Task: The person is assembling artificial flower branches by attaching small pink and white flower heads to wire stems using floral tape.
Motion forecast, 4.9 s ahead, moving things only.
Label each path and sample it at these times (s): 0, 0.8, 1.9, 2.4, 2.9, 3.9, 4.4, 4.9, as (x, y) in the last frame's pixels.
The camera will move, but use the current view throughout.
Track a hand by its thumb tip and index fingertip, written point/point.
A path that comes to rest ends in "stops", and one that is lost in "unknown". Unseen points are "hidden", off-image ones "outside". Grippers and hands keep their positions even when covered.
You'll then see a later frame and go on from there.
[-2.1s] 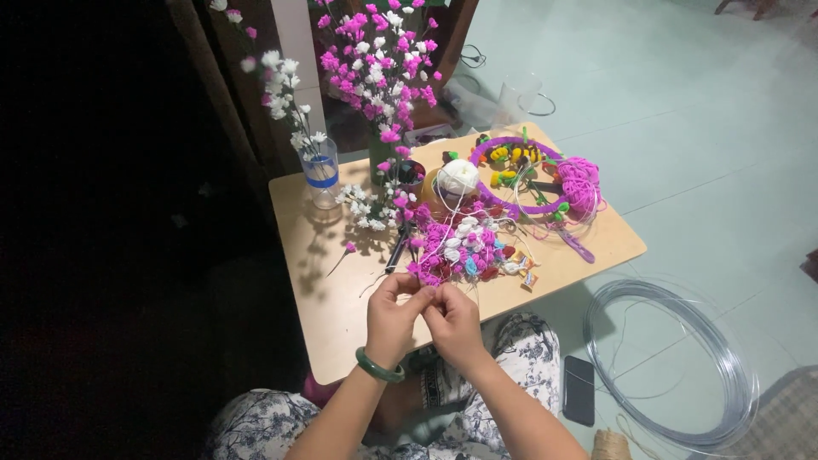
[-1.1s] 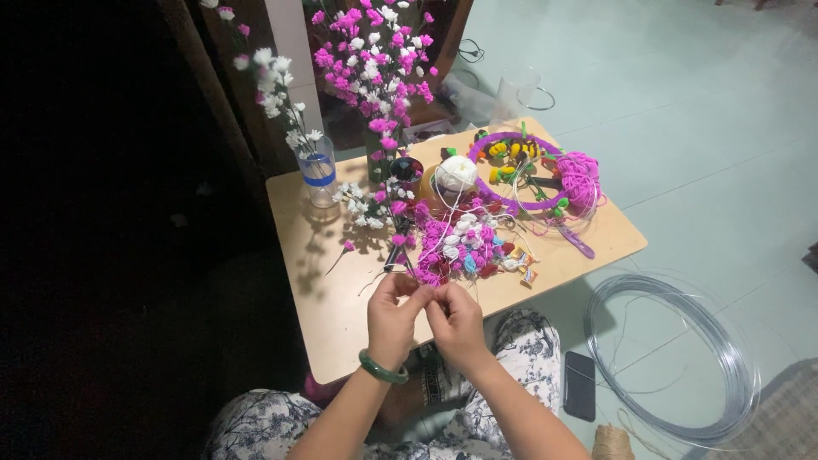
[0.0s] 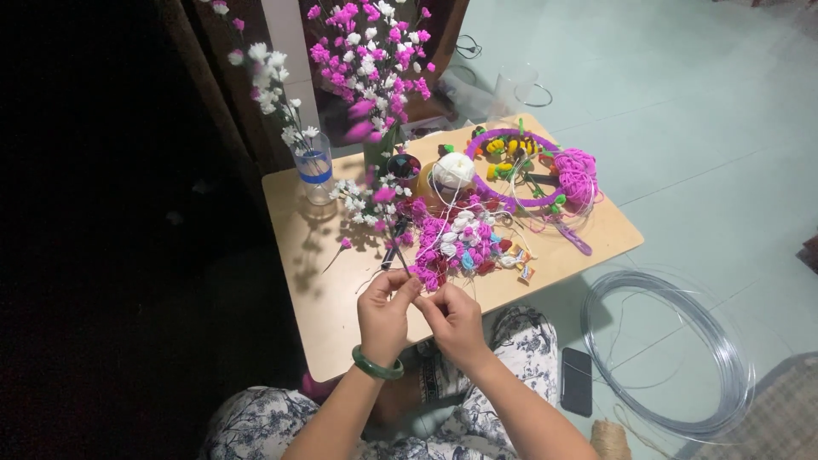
wire stem with small pink flowers: (387, 211) (375, 217) (387, 214) (408, 219) (400, 211) (406, 207) stops
left hand: (420, 280)/(416, 282) (416, 285)/(414, 280) (419, 294)/(421, 285) (428, 296)/(421, 270) (415, 291)/(422, 280) (417, 274)/(423, 264) (444, 285)/(442, 280) (433, 274)/(437, 277)
right hand: (417, 301)/(425, 310) (416, 307)/(419, 313) (425, 312)/(431, 319) (432, 312)/(436, 317) (425, 319)/(429, 322) (433, 322)/(439, 329) (449, 302)/(452, 310) (440, 302)/(448, 316)

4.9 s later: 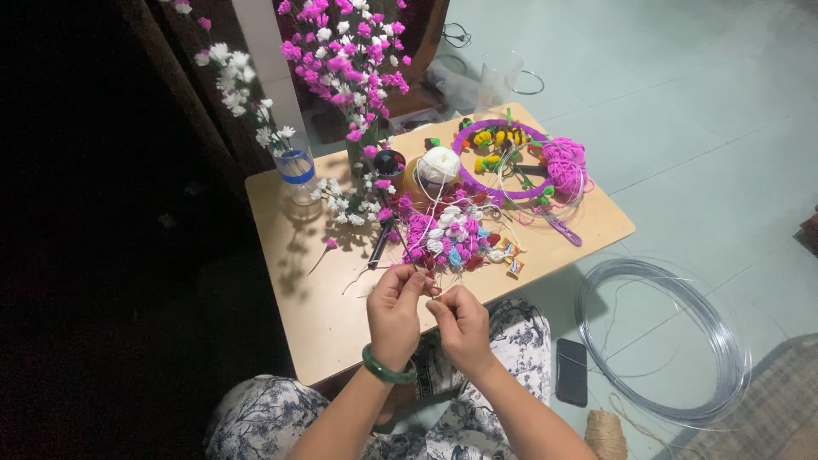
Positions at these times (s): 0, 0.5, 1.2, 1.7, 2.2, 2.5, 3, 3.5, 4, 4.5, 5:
wire stem with small pink flowers: (390, 201) (392, 204) (399, 176) (443, 201) (413, 195) (395, 190) (411, 200) (435, 205) (441, 201) (423, 190) (417, 198)
left hand: (419, 273)/(424, 275) (409, 288)/(411, 284) (373, 280)/(378, 276) (422, 300)/(424, 291) (412, 287)/(415, 283) (409, 271)/(417, 271) (413, 271)/(416, 268) (418, 274)/(424, 271) (424, 278)/(431, 274) (420, 279)/(421, 273) (416, 276)/(419, 269)
right hand: (429, 301)/(438, 314) (421, 333)/(428, 336) (459, 347)/(446, 324) (427, 277)/(427, 263) (420, 271)/(420, 265) (417, 255)/(417, 255) (402, 261)/(422, 223) (409, 244)/(427, 241) (410, 252)/(418, 250) (427, 255)/(422, 239) (417, 261)/(419, 256)

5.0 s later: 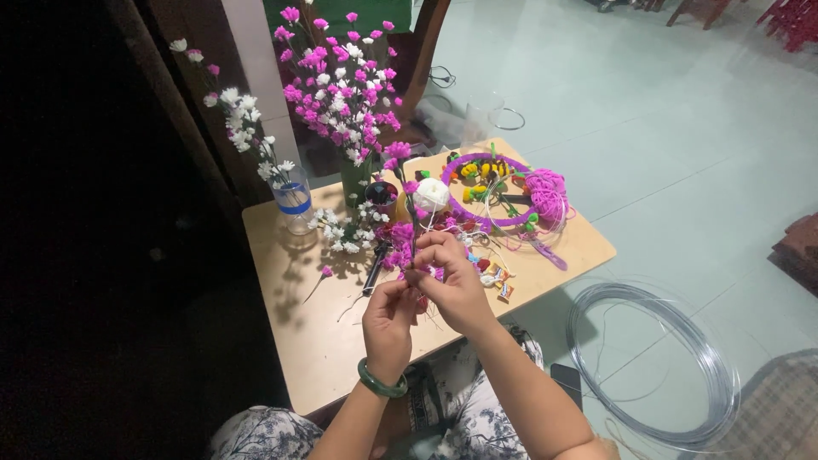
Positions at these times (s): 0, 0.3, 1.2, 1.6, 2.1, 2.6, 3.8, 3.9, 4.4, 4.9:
wire stem with small pink flowers: (412, 220) (410, 220) (421, 229) (430, 233) (426, 227) (419, 227) (433, 238) (433, 238) (430, 235) (428, 234)
right hand: (413, 278)/(415, 274) (423, 255)/(418, 243) (420, 257)/(420, 245) (409, 249)/(432, 247) (423, 238)/(427, 232) (431, 236)/(434, 229) (437, 217)/(429, 207) (433, 217)/(431, 209) (431, 214)/(434, 209) (433, 205)/(434, 206)

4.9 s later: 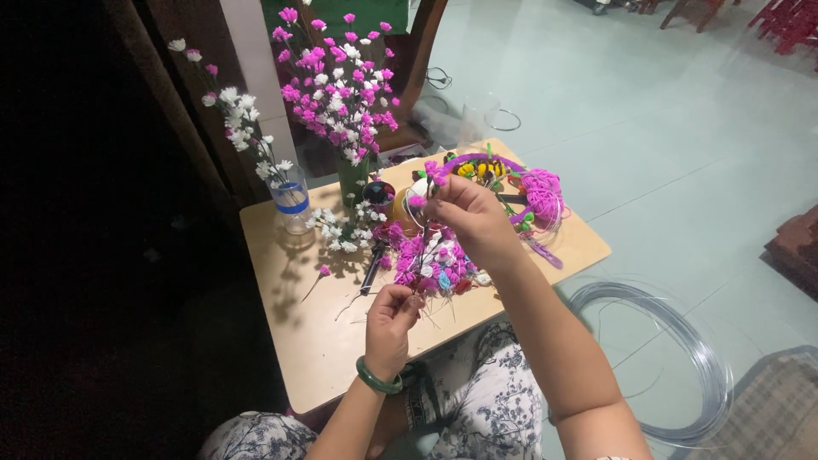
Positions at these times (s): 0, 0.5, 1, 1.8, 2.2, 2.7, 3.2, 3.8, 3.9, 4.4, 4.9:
wire stem with small pink flowers: (424, 234) (422, 231) (398, 226) (396, 224) (401, 225) stops
left hand: (419, 298)/(416, 296) (419, 296)/(416, 294) (400, 296)/(398, 287) stops
right hand: (429, 205)/(430, 206) (425, 205)/(428, 199) (456, 210)/(444, 195) (397, 236)/(395, 206) (402, 231)/(404, 226) (396, 236)/(402, 225) (404, 226)/(404, 211) (409, 218)/(411, 206) (410, 216)/(409, 203) (398, 252)/(406, 197) (396, 251)/(403, 195)

